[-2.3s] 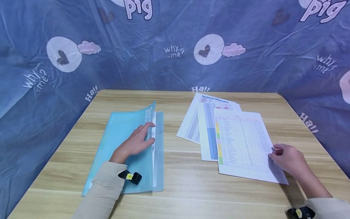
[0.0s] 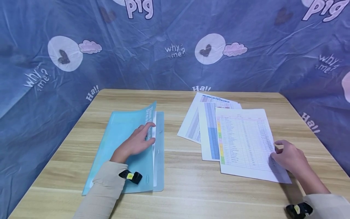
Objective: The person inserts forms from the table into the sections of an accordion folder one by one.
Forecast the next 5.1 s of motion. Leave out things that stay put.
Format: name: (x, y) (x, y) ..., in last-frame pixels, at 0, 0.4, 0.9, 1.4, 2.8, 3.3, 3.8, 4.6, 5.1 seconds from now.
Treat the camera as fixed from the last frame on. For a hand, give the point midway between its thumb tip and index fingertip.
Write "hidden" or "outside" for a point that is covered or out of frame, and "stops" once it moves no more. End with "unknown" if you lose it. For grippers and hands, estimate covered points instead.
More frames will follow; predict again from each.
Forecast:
form with multicolored margin: (249, 142) (249, 143) (249, 143) (250, 143) (247, 134) (245, 132) (238, 131) (220, 133) (207, 135)
left hand: (157, 132) (157, 132) (157, 133) (157, 132) (153, 129) (152, 127) stops
right hand: (283, 151) (284, 150) (282, 152) (281, 153) (281, 142) (279, 139) (273, 137) (253, 136) (239, 136)

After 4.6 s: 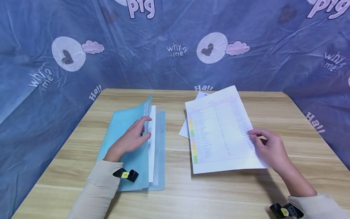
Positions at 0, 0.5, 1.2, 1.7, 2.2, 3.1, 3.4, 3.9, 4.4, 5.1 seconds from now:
form with multicolored margin: (222, 133) (209, 134) (199, 137) (193, 138) (189, 138) (180, 138) (177, 139) (171, 139) (166, 141) (161, 142)
right hand: (255, 135) (241, 135) (230, 136) (225, 136) (219, 136) (209, 135) (206, 135) (199, 136) (195, 137) (188, 137)

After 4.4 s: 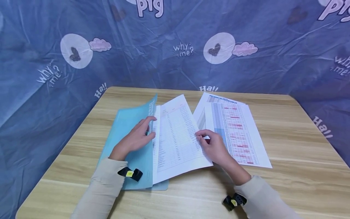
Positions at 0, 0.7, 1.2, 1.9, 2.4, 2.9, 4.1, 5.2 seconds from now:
form with multicolored margin: (171, 141) (166, 141) (163, 143) (161, 145) (161, 147) (163, 147) (161, 148) (160, 148)
right hand: (200, 138) (193, 138) (189, 139) (183, 143) (179, 149) (174, 153) (165, 148) (164, 148)

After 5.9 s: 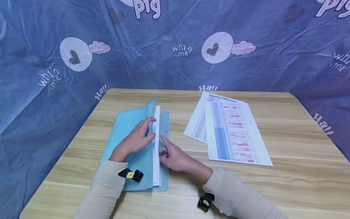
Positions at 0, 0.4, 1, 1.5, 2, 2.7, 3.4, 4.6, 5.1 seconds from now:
right hand: (163, 147) (163, 148) (173, 145) (201, 139) (218, 137) (243, 137) (260, 138) (265, 140) (265, 141)

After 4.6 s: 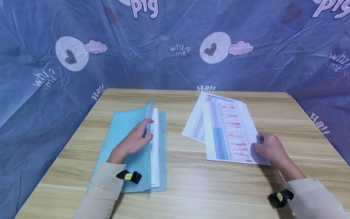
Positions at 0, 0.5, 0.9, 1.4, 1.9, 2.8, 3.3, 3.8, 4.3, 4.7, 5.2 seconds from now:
form with blue column and red cells: (232, 131) (232, 131) (232, 131) (232, 131) (231, 131) (231, 131) (232, 132) (231, 128) (230, 123) (226, 121) (217, 123)
right hand: (262, 140) (263, 141) (262, 143) (263, 142) (262, 142) (261, 139) (261, 140) (263, 133) (262, 128) (259, 126) (251, 126)

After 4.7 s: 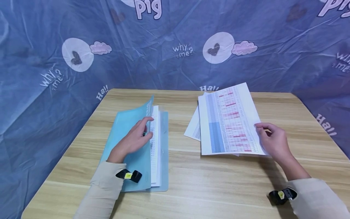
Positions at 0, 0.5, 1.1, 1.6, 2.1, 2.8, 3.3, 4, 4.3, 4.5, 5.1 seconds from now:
form with blue column and red cells: (229, 122) (220, 124) (211, 126) (203, 131) (199, 133) (197, 134) (197, 133) (194, 136) (193, 137) (191, 138) (189, 139)
right hand: (263, 127) (255, 127) (243, 127) (235, 130) (231, 131) (227, 131) (228, 130) (224, 132) (223, 132) (222, 133) (218, 134)

